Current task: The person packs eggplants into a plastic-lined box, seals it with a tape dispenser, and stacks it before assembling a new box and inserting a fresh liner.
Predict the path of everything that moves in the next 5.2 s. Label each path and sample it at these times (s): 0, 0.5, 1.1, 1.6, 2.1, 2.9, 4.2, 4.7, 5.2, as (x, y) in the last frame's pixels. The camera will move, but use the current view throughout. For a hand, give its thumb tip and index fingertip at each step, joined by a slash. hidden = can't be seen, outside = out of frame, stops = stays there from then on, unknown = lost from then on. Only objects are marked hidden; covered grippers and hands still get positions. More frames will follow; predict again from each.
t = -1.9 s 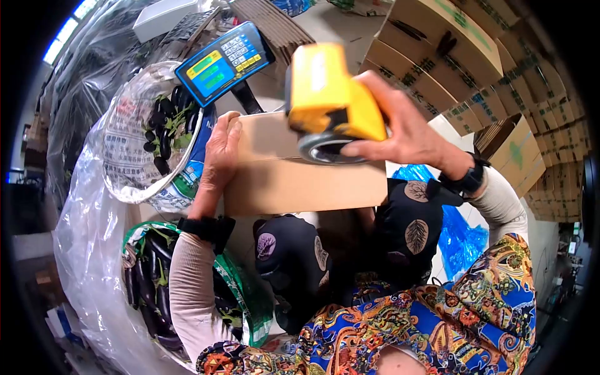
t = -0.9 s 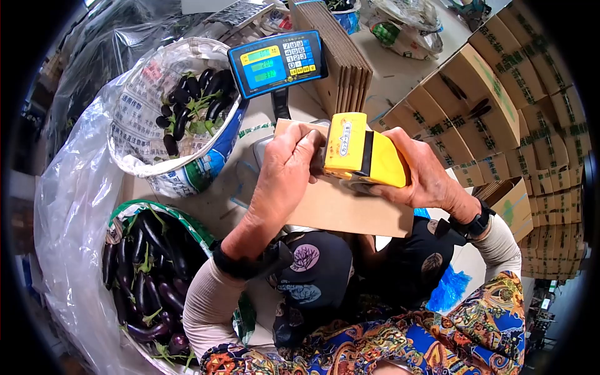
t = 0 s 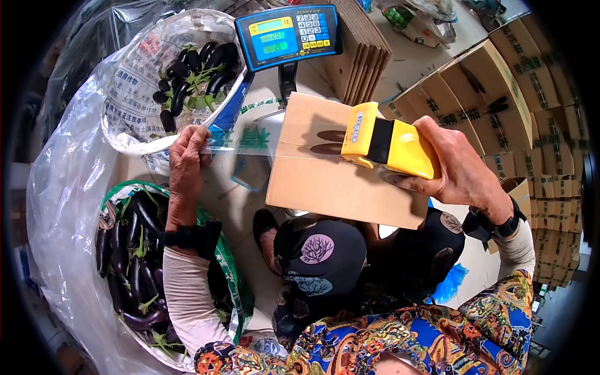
brown cardboard box: (342, 167) (342, 167) (342, 166) (344, 168) (351, 177) (382, 175) (396, 172) (403, 177) (417, 181)
yellow tape dispenser: (387, 147) (393, 153) (403, 155) (409, 158) (371, 151) (420, 187) (378, 187) (385, 188) (392, 183)
left hand: (197, 126)/(203, 136) (224, 130)/(230, 140) (281, 151)/(274, 152) (287, 143)/(288, 134) (324, 110)/(305, 86) (304, 107)/(292, 83) (304, 104)/(290, 82) (316, 103)/(296, 85) (293, 101)/(272, 87)
right hand: (404, 184)/(421, 143) (402, 183)/(418, 144) (400, 185)/(404, 141) (397, 181)/(402, 141) (406, 179)/(414, 141) (449, 207)/(455, 184) (400, 198)/(403, 182) (402, 181)/(408, 179) (392, 168)/(402, 153)

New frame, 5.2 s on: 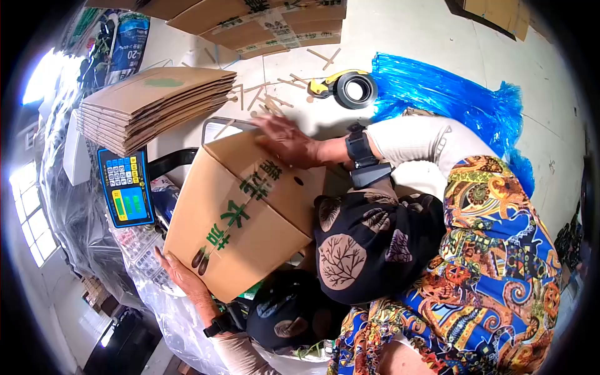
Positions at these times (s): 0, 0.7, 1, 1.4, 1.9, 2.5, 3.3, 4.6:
brown cardboard box: (242, 206) (213, 231) (213, 233) (210, 268) (221, 278) (206, 259) (219, 215) (253, 215)
left hand: (166, 255)/(160, 244) (186, 275)/(192, 265) (182, 257)/(185, 248) (164, 236)/(175, 213) (164, 239)/(175, 214) (196, 222)/(189, 213) (206, 236)/(205, 224) (245, 222)/(244, 218)
right hand: (262, 149)/(248, 133) (226, 152)/(219, 146) (194, 183)/(177, 168) (213, 233)/(192, 231) (228, 239)/(211, 248) (252, 239)/(241, 239) (225, 132)/(228, 127) (272, 172)/(278, 158)

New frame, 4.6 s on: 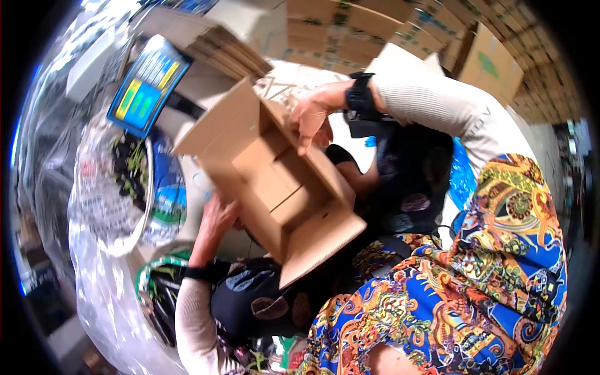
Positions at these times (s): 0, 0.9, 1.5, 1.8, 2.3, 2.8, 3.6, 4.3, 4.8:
brown cardboard box: (274, 178) (255, 146) stops
blue plastic liner bag: hidden (455, 156) (454, 155) (455, 159) (455, 159) (487, 149) (391, 296) (184, 284) (251, 203)
left hand: (236, 199)/(233, 196) (200, 200)/(200, 200) (171, 228)/(161, 220) (168, 229)/(165, 220) (169, 238)/(163, 224) (197, 181)/(182, 137) (181, 374)/(126, 349) (130, 326)/(127, 268) (229, 160)/(250, 128)
right hand: (301, 152)/(309, 144) (419, 145)/(416, 138) (429, 160)/(430, 146) (448, 179)/(455, 175) (441, 182)/(448, 175) (453, 155)/(453, 140) (376, 158)/(354, 125) (264, 185)/(258, 181) (290, 163)/(270, 151)

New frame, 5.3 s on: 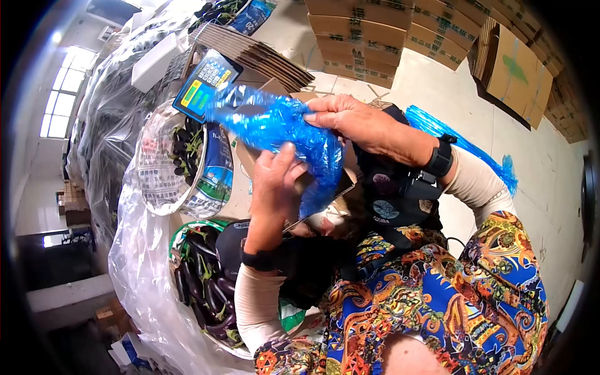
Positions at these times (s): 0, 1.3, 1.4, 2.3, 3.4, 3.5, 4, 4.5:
blue plastic liner bag: (281, 131) (294, 189) (295, 190) (279, 207) (293, 148) (300, 149) (330, 164) (310, 151)
left hand: (287, 145)/(291, 136) (241, 204)/(248, 190) (237, 210)/(241, 197) (206, 282)/(240, 208) (196, 138)/(202, 145) (206, 134)/(207, 140) (255, 167)/(263, 166) (229, 194)/(230, 187)
right hand: (306, 118)/(293, 117) (368, 228)/(356, 220) (383, 227)/(369, 219) (276, 181)/(273, 182) (315, 44)/(320, 54) (318, 50)/(326, 60) (353, 83)/(361, 94) (371, 66)/(375, 65)

